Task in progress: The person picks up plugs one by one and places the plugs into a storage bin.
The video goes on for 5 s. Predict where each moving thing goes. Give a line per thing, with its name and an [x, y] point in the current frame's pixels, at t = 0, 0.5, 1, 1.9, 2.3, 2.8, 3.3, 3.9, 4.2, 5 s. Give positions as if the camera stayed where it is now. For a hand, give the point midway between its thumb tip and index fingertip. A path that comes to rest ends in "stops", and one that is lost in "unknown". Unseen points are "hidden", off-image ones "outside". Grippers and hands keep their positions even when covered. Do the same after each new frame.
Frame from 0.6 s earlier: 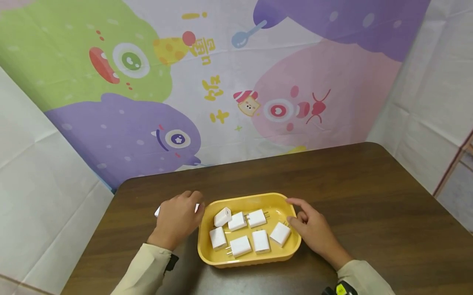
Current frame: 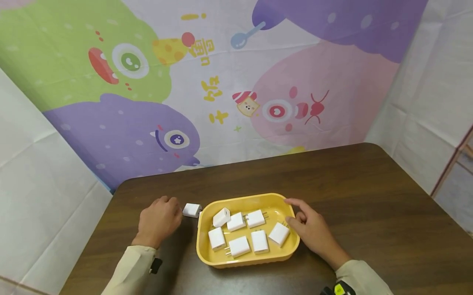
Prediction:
white plug: [166, 213] [169, 213] [169, 213] [170, 218] [171, 221] [175, 224] [176, 221] [176, 217] [175, 216] [181, 210]
left hand: [178, 206] [171, 208] [169, 210] [173, 214] [174, 218] [177, 221] [177, 217] [178, 212] [178, 211] [186, 206]

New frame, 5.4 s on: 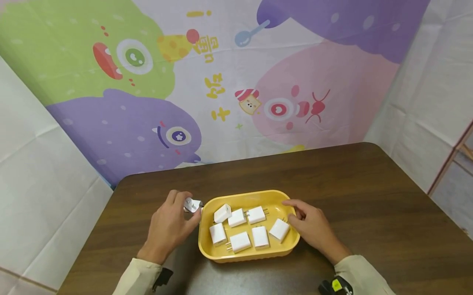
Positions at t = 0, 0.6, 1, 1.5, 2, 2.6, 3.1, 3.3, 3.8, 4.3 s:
white plug: [191, 205] [204, 207] [217, 211] [233, 216] [246, 215] [274, 213] stops
left hand: [195, 202] [208, 204] [220, 207] [236, 213] [250, 210] [268, 201] [243, 203] [230, 203] [208, 207] [196, 208]

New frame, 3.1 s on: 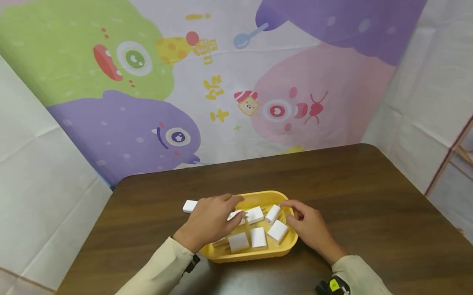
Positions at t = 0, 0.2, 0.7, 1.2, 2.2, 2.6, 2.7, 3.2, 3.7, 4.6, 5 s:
left hand: [242, 203] [229, 203] [207, 207] [195, 208] [189, 208] [189, 204] [190, 203] [192, 201] [194, 201] [194, 203] [193, 199]

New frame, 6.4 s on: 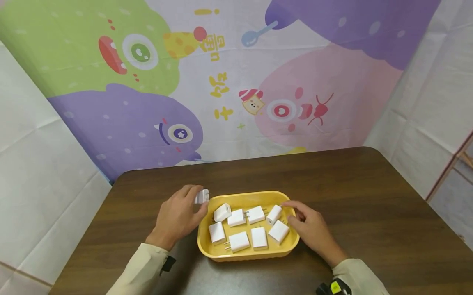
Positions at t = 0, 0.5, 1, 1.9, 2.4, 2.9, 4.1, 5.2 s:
white plug: [202, 197] [216, 203] [225, 218] [236, 230] stops
white plug: [201, 212] [201, 212] [201, 212] [201, 212] [201, 212] [201, 212] [200, 214] [194, 220]
left hand: [204, 194] [218, 200] [230, 215] [213, 203] [196, 205] [198, 209] [204, 211] [191, 220]

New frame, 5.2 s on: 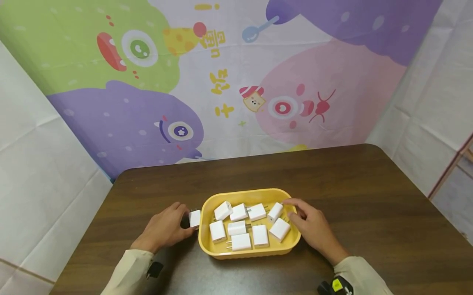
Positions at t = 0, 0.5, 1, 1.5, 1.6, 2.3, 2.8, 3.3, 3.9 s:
white plug: [195, 218] [192, 217] [190, 211] [193, 208] [193, 207] [193, 199] [203, 198] [214, 202] [227, 211]
left hand: [192, 218] [189, 218] [186, 213] [189, 208] [190, 206] [189, 199] [199, 200] [210, 202] [224, 208]

